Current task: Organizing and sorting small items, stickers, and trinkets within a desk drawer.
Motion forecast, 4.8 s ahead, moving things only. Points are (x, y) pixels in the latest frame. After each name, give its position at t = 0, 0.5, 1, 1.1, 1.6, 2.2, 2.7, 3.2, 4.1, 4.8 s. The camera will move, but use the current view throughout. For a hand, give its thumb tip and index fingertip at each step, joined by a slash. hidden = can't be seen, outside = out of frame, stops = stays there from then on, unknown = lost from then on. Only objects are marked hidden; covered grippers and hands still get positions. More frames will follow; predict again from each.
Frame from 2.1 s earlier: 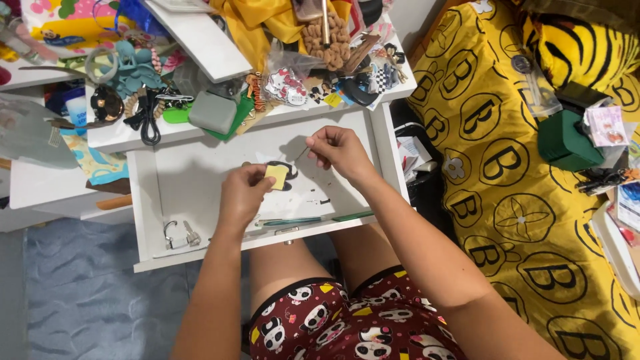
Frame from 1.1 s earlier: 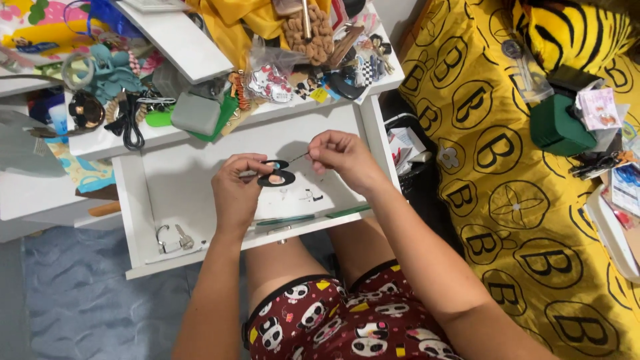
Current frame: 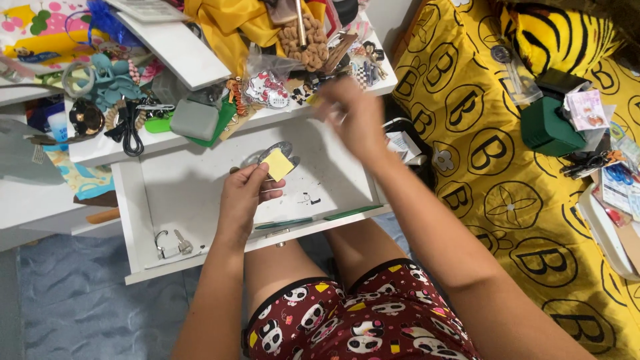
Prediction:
pair of black oval hair clips: (277, 160) (272, 162) (274, 161) (274, 160) (282, 164) (270, 162) (270, 159) (272, 157) (300, 174) (293, 177)
small photo sticker with yellow backing: (277, 164) (273, 163) (274, 161) (275, 159) (282, 160) (309, 147) (308, 144) (321, 133) hidden hidden
left hand: (265, 165)/(277, 169) (271, 168)/(278, 167) (275, 171)/(281, 167) (279, 172)/(281, 164) (281, 176)/(284, 167) (261, 175)/(267, 168) (259, 171)/(265, 164) (260, 169)/(266, 162) (281, 178)/(285, 169) (261, 175)/(264, 169)
right hand: (320, 115)/(319, 100) (285, 180)/(283, 170) (287, 179)/(287, 170) (287, 176)/(289, 168) (297, 169)/(299, 168) (324, 146)/(321, 154) (327, 144)/(322, 149) (345, 134)/(340, 140) (415, 119)/(410, 118) (313, 172)/(309, 177)

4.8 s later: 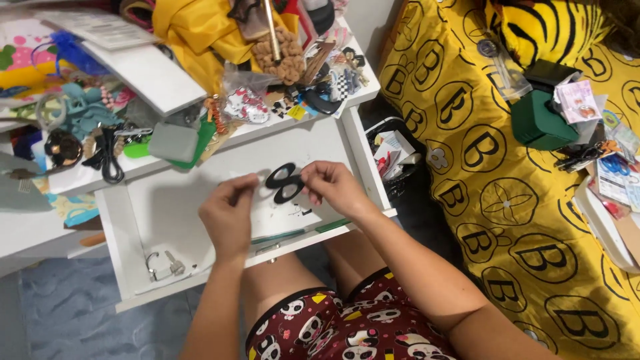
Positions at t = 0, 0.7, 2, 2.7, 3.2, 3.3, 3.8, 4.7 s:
pair of black oval hair clips: (285, 183) (277, 192) (275, 195) (284, 204) (277, 200) (277, 201) (280, 188) (280, 186)
left hand: (252, 183)/(254, 178) (269, 187)/(275, 178) (274, 188)/(275, 182) (273, 196)/(271, 190) (256, 182)/(261, 181) (260, 183)/(268, 186) (252, 188)/(248, 186) (280, 191)/(278, 186)
right hand: (305, 177)/(301, 182) (294, 188)/(291, 195) (288, 192)/(290, 194) (292, 200)/(295, 199) (289, 198)/(292, 200) (288, 198)/(292, 200) (296, 184)/(295, 189) (308, 153)/(302, 163)

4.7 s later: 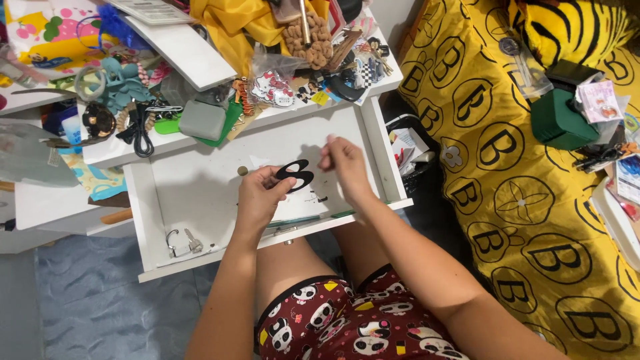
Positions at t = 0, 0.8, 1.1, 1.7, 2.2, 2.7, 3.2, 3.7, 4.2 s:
pair of black oval hair clips: (294, 175) (271, 158) (277, 159) (290, 161) (283, 157) (277, 153) (282, 157) (267, 154) (271, 152)
left hand: (294, 180)/(292, 174) (272, 163)/(265, 160) (268, 161)/(268, 168) (286, 167)/(281, 172) (278, 164)/(275, 167) (279, 163)/(272, 170) (280, 165)/(275, 172) (268, 163)/(263, 172) (276, 163)/(268, 170)
right hand: (322, 144)/(316, 153) (299, 171)/(295, 153) (290, 178)/(298, 186) (298, 163)/(298, 168) (311, 166)/(310, 166) (310, 160)/(305, 168) (293, 170)/(296, 177) (291, 172)/(290, 177) (317, 145)/(315, 143)

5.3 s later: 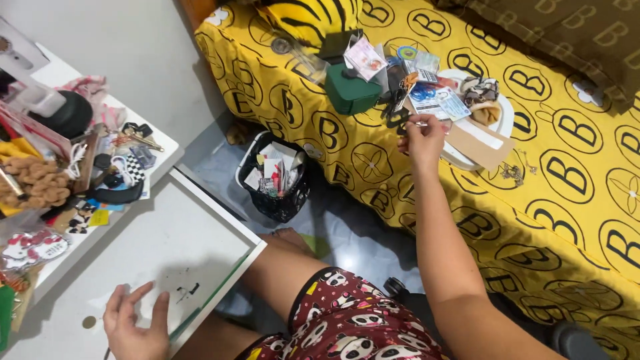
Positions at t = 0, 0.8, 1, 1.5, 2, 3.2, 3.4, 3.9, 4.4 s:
pair of black oval hair clips: (400, 120) (406, 108) stops
small brown coin: (89, 322) (89, 322) (89, 322) (89, 322) (89, 322) (89, 322) (89, 322) (103, 313) hidden
left hand: (166, 297)/(148, 288) (76, 332)/(70, 330) (71, 339)/(68, 338) (93, 334)/(87, 336) (72, 342)/(76, 337) outside outside outside outside
right hand: (407, 122)/(412, 119) (270, 186)/(274, 176) (203, 270)/(197, 268) (205, 282)/(207, 277) (134, 311)/(125, 305) (139, 359)/(136, 350) (108, 323)/(103, 319) (108, 305)/(105, 303) outside

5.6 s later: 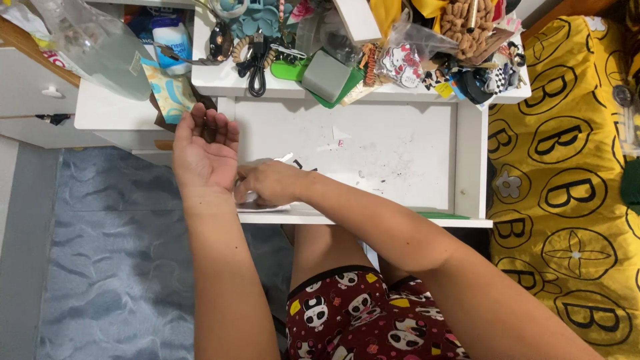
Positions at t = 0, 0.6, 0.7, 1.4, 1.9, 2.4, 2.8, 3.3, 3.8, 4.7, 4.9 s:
small brown coin: (209, 131) (229, 133) (229, 136) (227, 133) (233, 132) (290, 122) hidden hidden hidden hidden hidden
silver keys with metal ring: (243, 193) (271, 169) (269, 168) (255, 167) (271, 149) (324, 137) (341, 136) (380, 142) hidden hidden hidden
left hand: (186, 114)/(200, 109) (210, 114)/(224, 113) (211, 115)/(226, 115) (206, 115)/(219, 114) (212, 112)/(226, 109) (265, 98)/(289, 101) (340, 116)/(359, 115) (332, 131)/(333, 113) (481, 188)/(486, 178) (537, 177)/(534, 169) (440, 142)/(437, 139)
right hand: (261, 204)/(243, 201) (283, 159)/(284, 159) (282, 163)/(284, 161) (254, 173)/(255, 166) (279, 140)/(275, 143) (341, 110)/(313, 117) (339, 110)/(322, 105) (393, 120)/(376, 115) outside outside (448, 190)/(443, 178)

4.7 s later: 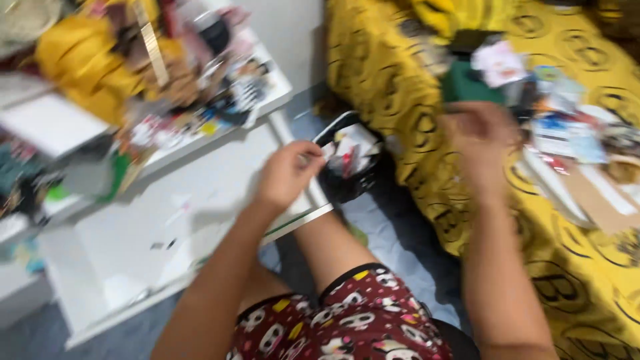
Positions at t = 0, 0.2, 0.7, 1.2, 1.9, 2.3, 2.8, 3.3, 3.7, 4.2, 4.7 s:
slim teal pen-like tool: (224, 256) (224, 256) (220, 263) (169, 271) (147, 301) (169, 218) (173, 205) (189, 207) (198, 223) (197, 209) (188, 200)
folded white printed paper slip: (102, 323) (102, 323) (102, 323) (102, 323) (108, 330) (107, 266) (88, 256) (109, 236) (116, 237) (111, 231) (144, 228)
left hand: (322, 163)/(321, 155) (218, 182)/(221, 178) (151, 230)/(154, 226) (95, 255)/(98, 255) (95, 250)/(96, 251) (92, 251)/(103, 249) (87, 248)/(103, 243) (100, 230)/(131, 218) (100, 223)/(130, 214) (107, 223)/(133, 212) (121, 227)/(145, 213)
right hand: (458, 129)/(459, 119) (264, 210)/(257, 202) (222, 260)/(221, 249) (165, 277)/(157, 265) (135, 324)/(142, 310) (144, 242)/(149, 238) (141, 228)/(139, 221) (162, 237)/(158, 212) (184, 235)/(168, 229) (165, 229)/(162, 217) (181, 221)/(182, 202)

